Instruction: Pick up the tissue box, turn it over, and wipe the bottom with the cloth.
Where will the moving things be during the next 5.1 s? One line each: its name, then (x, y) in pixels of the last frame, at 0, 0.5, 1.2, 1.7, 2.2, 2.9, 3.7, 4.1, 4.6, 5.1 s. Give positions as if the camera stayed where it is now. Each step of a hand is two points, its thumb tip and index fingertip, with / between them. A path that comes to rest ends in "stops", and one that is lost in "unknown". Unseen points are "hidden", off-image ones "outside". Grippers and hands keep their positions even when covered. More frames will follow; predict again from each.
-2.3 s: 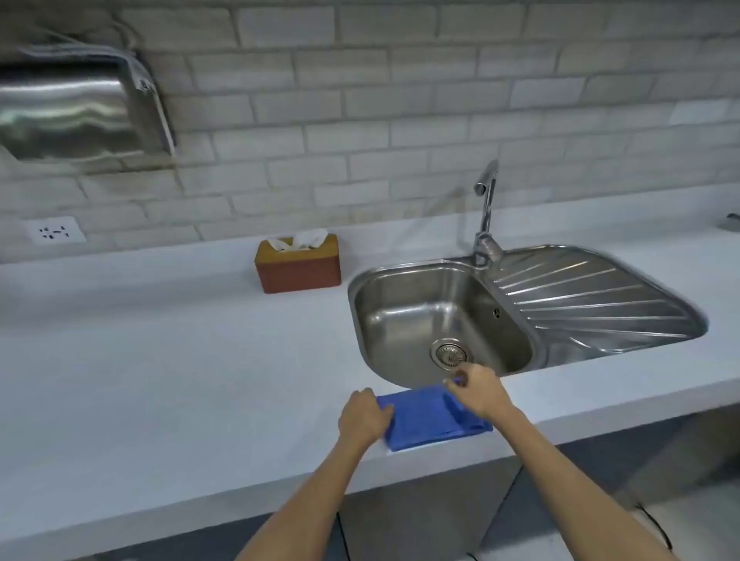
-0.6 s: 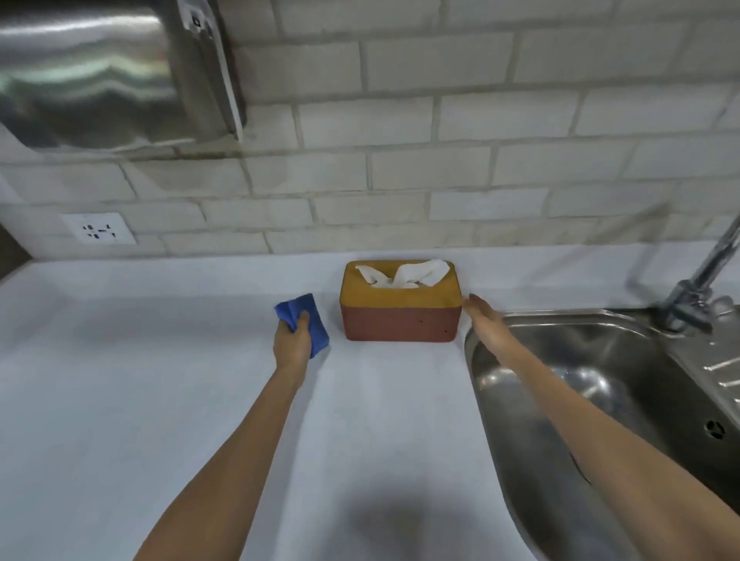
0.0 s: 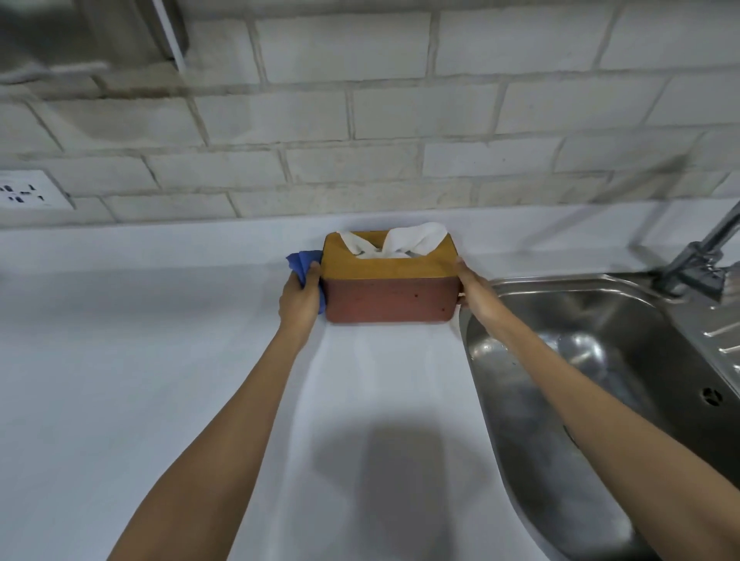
blue cloth: (306, 271) (290, 324) (295, 309) (313, 299) (319, 293) (354, 345) (384, 348) (416, 356) (382, 311) (403, 327)
red-brown tissue box with yellow lid: (390, 278) (392, 347) (391, 341) (398, 334) (396, 329) (388, 329) stops
left hand: (312, 261)/(320, 279) (294, 296)/(300, 330) (303, 318)/(309, 325) (333, 298)/(296, 264) (346, 290)/(332, 255) (385, 366)/(379, 326) (411, 373)/(414, 334) (423, 368)/(459, 349) (396, 309)/(390, 286) (421, 352)/(420, 319)
right hand: (454, 253)/(440, 264) (473, 301)/(457, 333) (449, 392)/(453, 293) (451, 382)/(452, 294) (448, 379)/(452, 295) (448, 373)/(455, 290) (449, 372)/(450, 291) (443, 377)/(448, 289) stops

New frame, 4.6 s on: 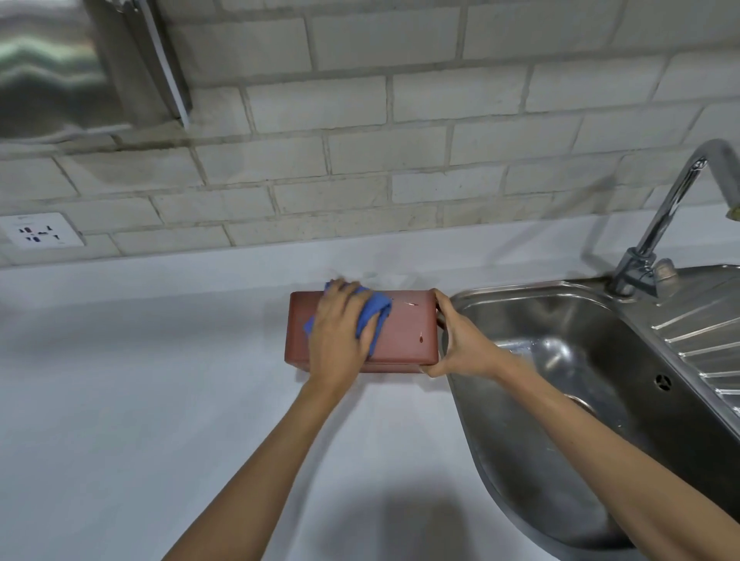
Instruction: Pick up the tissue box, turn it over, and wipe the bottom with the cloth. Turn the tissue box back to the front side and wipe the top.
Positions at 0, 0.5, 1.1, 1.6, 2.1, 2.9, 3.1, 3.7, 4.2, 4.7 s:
blue cloth: (358, 315) (377, 327) (371, 321) (395, 314) (341, 342) (397, 327) (347, 328) (299, 385) (318, 438) (295, 404)
red-brown tissue box with yellow lid: (362, 331) (362, 333) (360, 332) (358, 332) (358, 331) (354, 328) (358, 324) (357, 350) (359, 354) (348, 349)
left hand: (370, 312)/(365, 293) (393, 347)/(392, 320) (379, 337)/(377, 313) (413, 329)/(409, 306) (363, 354)/(357, 328) (419, 334)/(409, 302) (367, 320)/(334, 304) (309, 380)/(304, 367) (317, 414)/(314, 420) (304, 374)/(290, 386)
right hand: (419, 371)/(417, 296) (420, 373)/(417, 296) (418, 372)/(415, 295) (415, 370)/(418, 291) (415, 371)/(415, 300) (405, 358)/(421, 302) (368, 387)/(390, 313) (336, 428)/(326, 390) (366, 269)/(371, 263) (368, 284)/(374, 287)

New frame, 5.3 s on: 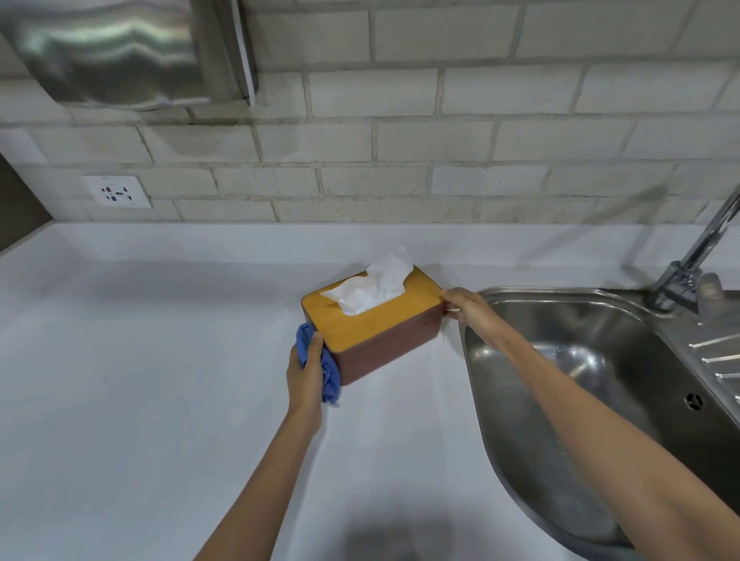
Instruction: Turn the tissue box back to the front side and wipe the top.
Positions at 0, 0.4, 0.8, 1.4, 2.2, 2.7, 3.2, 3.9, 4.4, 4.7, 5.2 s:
blue cloth: (318, 360) (307, 347) (294, 326) (309, 286) (317, 290) (327, 290) (323, 289) (359, 315) (343, 307) (333, 278) (367, 287)
red-brown tissue box with yellow lid: (373, 323) (378, 328) (376, 318) (377, 309) (380, 307) (380, 304) (377, 301) (377, 304) (375, 302) stops
left hand: (317, 332)/(324, 346) (304, 313)/(310, 328) (299, 283)/(300, 310) (296, 263)/(316, 269) (340, 299)/(336, 274) (349, 303)/(348, 282) (348, 291)/(343, 272) (372, 330)/(371, 313) (367, 322)/(358, 290) (353, 279)/(345, 253) (386, 301)/(384, 272)
right hand: (441, 293)/(433, 298) (443, 295)/(436, 305) (429, 320)/(426, 287) (423, 345)/(424, 271) (426, 342)/(425, 274) (427, 338)/(428, 269) (425, 335)/(424, 271) (422, 338)/(427, 273) (422, 338)/(425, 274) (418, 340)/(426, 277) (414, 341)/(426, 272)

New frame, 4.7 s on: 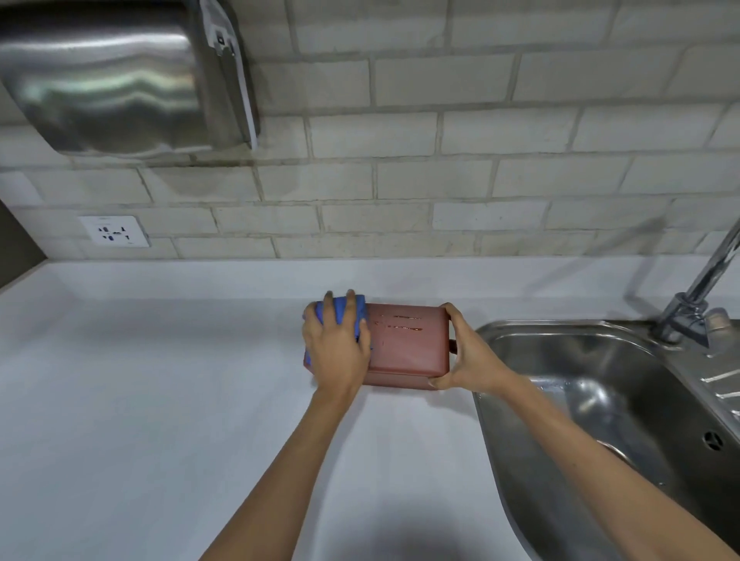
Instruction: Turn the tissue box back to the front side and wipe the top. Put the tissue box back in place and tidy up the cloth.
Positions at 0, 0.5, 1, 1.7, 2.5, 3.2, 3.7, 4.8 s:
blue cloth: (336, 320) (372, 330) (407, 332) (334, 330) (414, 343) (296, 373) (318, 389) (491, 496)
red-brown tissue box with yellow lid: (379, 345) (375, 345) (372, 345) (373, 344) (370, 345) (369, 365) (371, 368) (367, 363)
left hand: (357, 321)/(348, 294) (393, 345)/(389, 314) (425, 351)/(426, 323) (340, 335)/(334, 313) (422, 363)/(425, 336) (286, 340)/(295, 353) (309, 368)/(316, 380) (490, 466)/(513, 475)
right hand: (427, 384)/(432, 317) (422, 386)/(431, 312) (422, 385)/(434, 314) (422, 384)/(428, 317) (425, 386)/(429, 317) (413, 413)/(430, 332) (410, 423)/(421, 375) (494, 453)/(495, 462)

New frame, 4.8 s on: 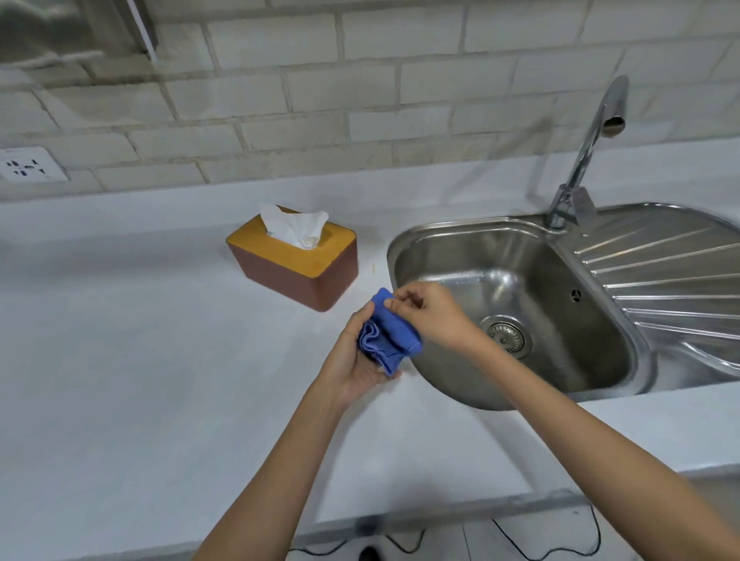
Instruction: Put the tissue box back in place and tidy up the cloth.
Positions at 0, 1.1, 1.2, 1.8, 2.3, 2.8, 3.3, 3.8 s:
blue cloth: (387, 333) (516, 443) (514, 441) (520, 441) (520, 441) hidden hidden hidden
red-brown tissue box with yellow lid: (294, 259) (294, 259) (294, 259) (294, 259) (296, 259) (309, 236) (323, 214) (322, 213)
left hand: (380, 307)/(402, 315) (452, 406)/(442, 417) (450, 410)/(433, 406) (363, 310)/(364, 314) (237, 257)/(226, 259) (245, 230)/(259, 237) (269, 212)/(274, 218) (266, 210)/(265, 219)
right hand: (386, 299)/(390, 310) (567, 414)/(582, 425) (566, 414)/(577, 408) (442, 306)/(444, 301) (307, 292)/(353, 253) (344, 248)/(363, 227) (356, 219)/(363, 208) (352, 219)/(371, 203)

